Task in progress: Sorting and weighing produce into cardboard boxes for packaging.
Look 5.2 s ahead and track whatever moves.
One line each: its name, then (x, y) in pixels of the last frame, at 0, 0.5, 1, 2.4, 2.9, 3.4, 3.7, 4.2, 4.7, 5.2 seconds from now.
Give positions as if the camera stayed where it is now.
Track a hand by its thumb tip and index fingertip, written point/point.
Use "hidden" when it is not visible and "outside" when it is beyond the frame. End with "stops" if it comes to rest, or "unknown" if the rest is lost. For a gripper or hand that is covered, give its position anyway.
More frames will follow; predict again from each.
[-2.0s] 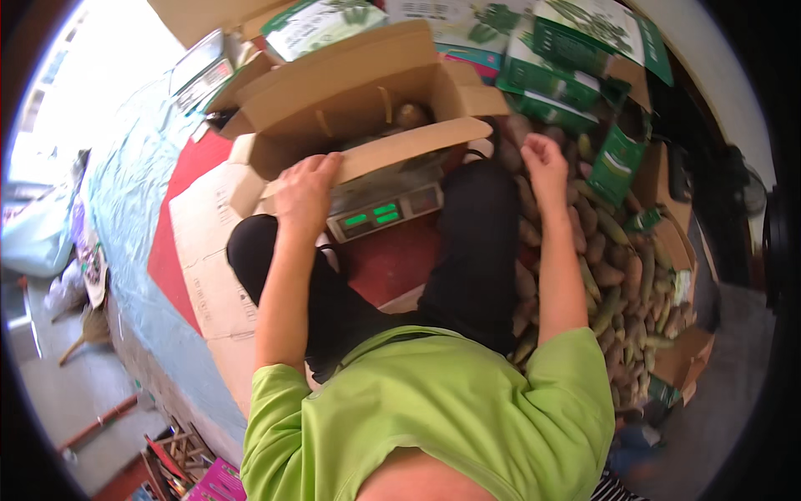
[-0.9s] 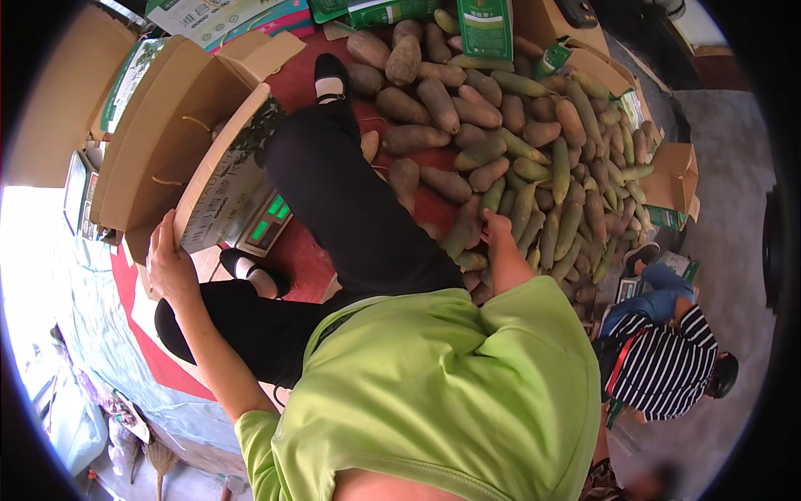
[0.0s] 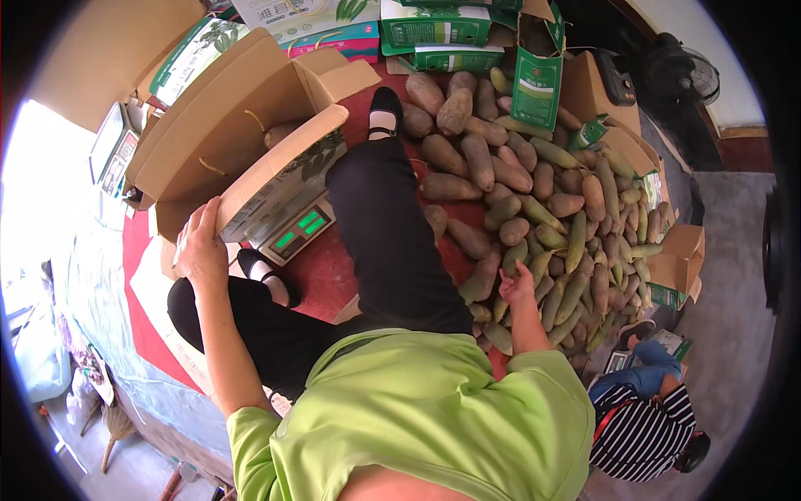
long green radish: (514, 257) (486, 175) (277, 75) hidden (241, 167) stops
green radish with a long root: hidden hidden hidden (538, 260) (517, 257) (505, 198) (467, 84) (251, 142) hidden hidden
right hand: (513, 260)/(505, 267) (479, 224)/(479, 220) (322, 96)/(312, 55) (526, 265)/(542, 261) (502, 269)/(524, 269) (491, 218)/(509, 199) (446, 111)/(477, 66) (275, 114)/(266, 78) (464, 241)/(463, 238) (501, 263)/(510, 255)

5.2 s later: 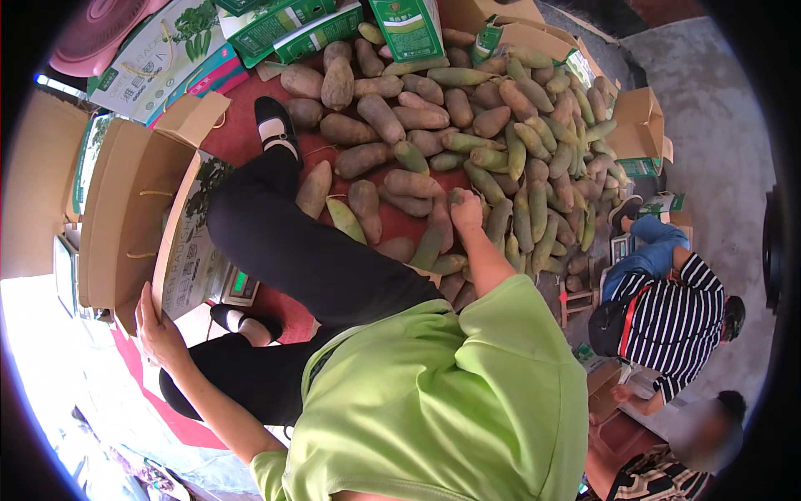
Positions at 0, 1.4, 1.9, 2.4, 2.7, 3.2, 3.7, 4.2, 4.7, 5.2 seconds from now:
open cardboard produce box with brown flaps: (156, 219) (147, 255) (141, 259) (144, 260) (146, 261) (149, 254) (159, 253) (157, 235) (162, 241) (148, 255)
curved green radish: (459, 204) (450, 158) (188, 55) (171, 212) stops
right hand: (453, 206)/(459, 194) (456, 148)/(465, 128) outside (146, 111)/(140, 99) (196, 92)/(197, 82) (244, 39)/(242, 34) (380, 135)/(378, 128) (422, 219)/(426, 213) (427, 195)/(441, 169) (418, 193)/(433, 172)

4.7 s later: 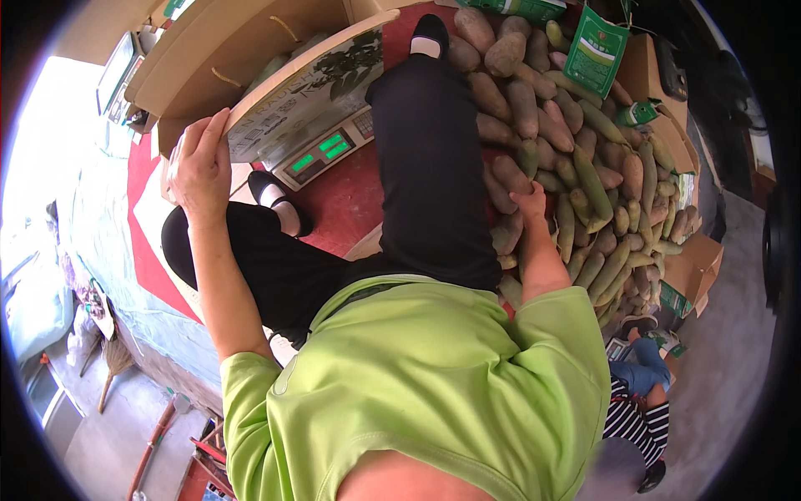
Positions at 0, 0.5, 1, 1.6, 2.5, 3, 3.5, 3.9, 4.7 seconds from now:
open cardboard produce box with brown flaps: (269, 75) (248, 79) (238, 67) (237, 59) (251, 72) (233, 67) (233, 74) (182, 102) (217, 366)
reddish-brown radish: (511, 175) (502, 169) (506, 176) outside (232, 101) (232, 101) hidden hidden hidden
left hand: (215, 134)/(224, 111) (221, 137)/(220, 119) (236, 156)/(237, 132) (234, 147)/(236, 125) (227, 131)/(222, 110) (224, 130)/(222, 118) (219, 127)/(221, 123) (170, 164)/(171, 162) (224, 416)/(222, 413)
right hand: (510, 193)/(533, 180) (503, 187)/(525, 178) (510, 181)/(514, 182) outside outside outside outside outside (201, 334)/(197, 327)

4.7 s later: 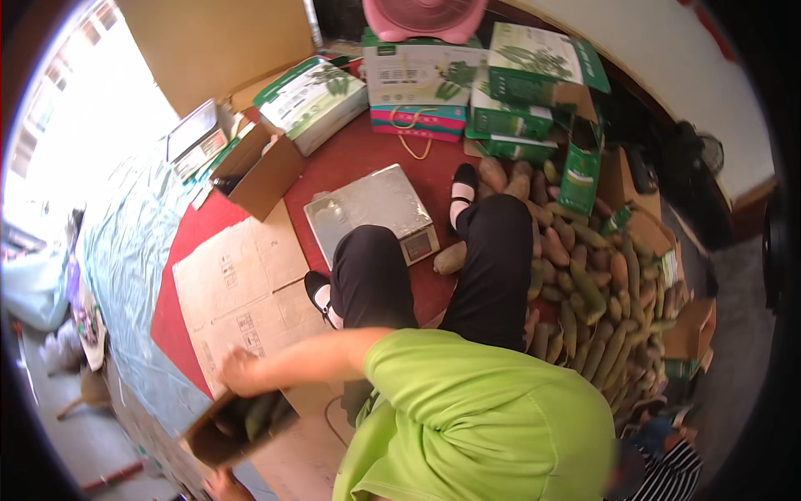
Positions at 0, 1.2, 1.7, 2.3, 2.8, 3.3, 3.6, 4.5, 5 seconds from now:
green and white produce box: (581, 169) (581, 169) (590, 155) (593, 165) (603, 194) (648, 234) (661, 187) (373, 184) (386, 184)
left hand: (232, 472)/(230, 469) (347, 206)/(348, 193) (338, 213)/(338, 207) (336, 212)/(336, 205) (341, 209)/(343, 203) (344, 210)/(346, 202) (339, 209)/(343, 201) (283, 233)/(277, 209) (345, 211)/(346, 207)
right hand: (240, 385)/(237, 378) (564, 228)/(564, 225) (576, 177)/(583, 168) (588, 182)/(592, 185) (625, 190)/(628, 200) (698, 207)/(694, 219) (730, 192)/(724, 202) (448, 191)/(455, 182) (484, 157)/(482, 152)

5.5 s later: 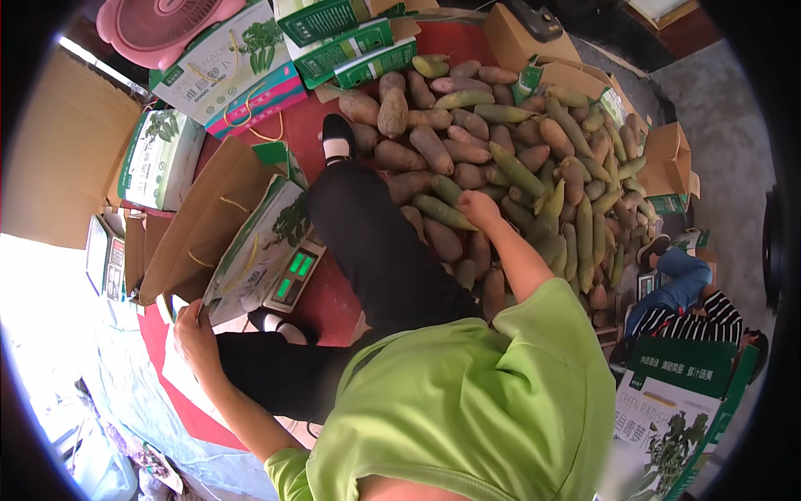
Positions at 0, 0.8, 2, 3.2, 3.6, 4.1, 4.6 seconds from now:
green and white produce box: (238, 238) (234, 225) (212, 235) (216, 231) (219, 234) (223, 227) (222, 223)
slender green radish: (444, 212) (441, 210) (423, 172) hidden hidden hidden hidden
right hand: (462, 207)/(461, 202) (461, 233)/(470, 216) (464, 188)/(467, 171) (318, 129)/(308, 116) (447, 224)/(446, 218) (462, 222)/(464, 214) (438, 190)/(434, 184)

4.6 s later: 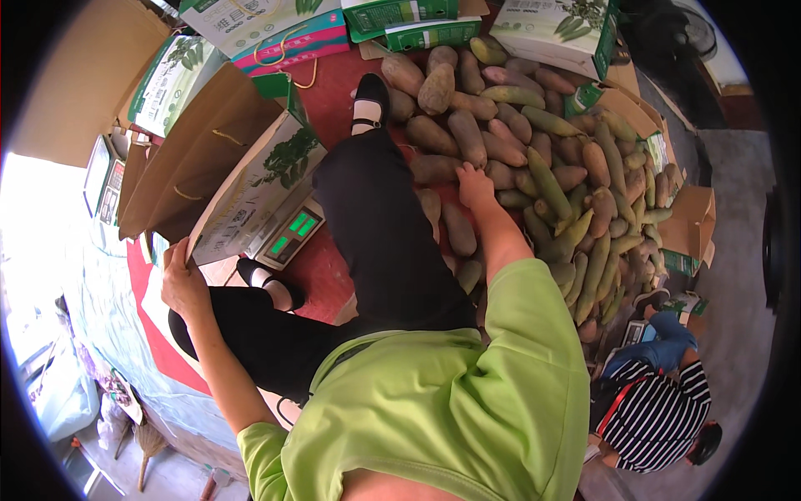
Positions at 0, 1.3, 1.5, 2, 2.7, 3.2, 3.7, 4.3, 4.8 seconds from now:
green and white produce box: (225, 169) (217, 178) (209, 187) (207, 193) (210, 197) (220, 172) (228, 168) (227, 164) (215, 175)
short green radish: hidden hidden hidden (482, 129) (234, 135) hidden hidden hidden hidden
thick green radish: (553, 276) (553, 276) (553, 276) (553, 276) (553, 276) (553, 276) (553, 276) (558, 274) (522, 225)
left hand: (185, 254)/(185, 239) (193, 254)/(192, 236) (191, 261)/(190, 242) (203, 260)/(202, 248) (200, 258)/(201, 249) (189, 252)/(192, 228) (188, 246)/(187, 230) (190, 244)/(190, 227) (193, 249)/(196, 228)
right hand: (464, 180)/(461, 173) (455, 191)/(454, 185) (456, 198)/(455, 186) (492, 134)/(509, 114) (239, 119)/(236, 89) (432, 158)/(434, 150) (513, 244)/(515, 239) (545, 261)/(562, 281) (512, 232)/(538, 220)

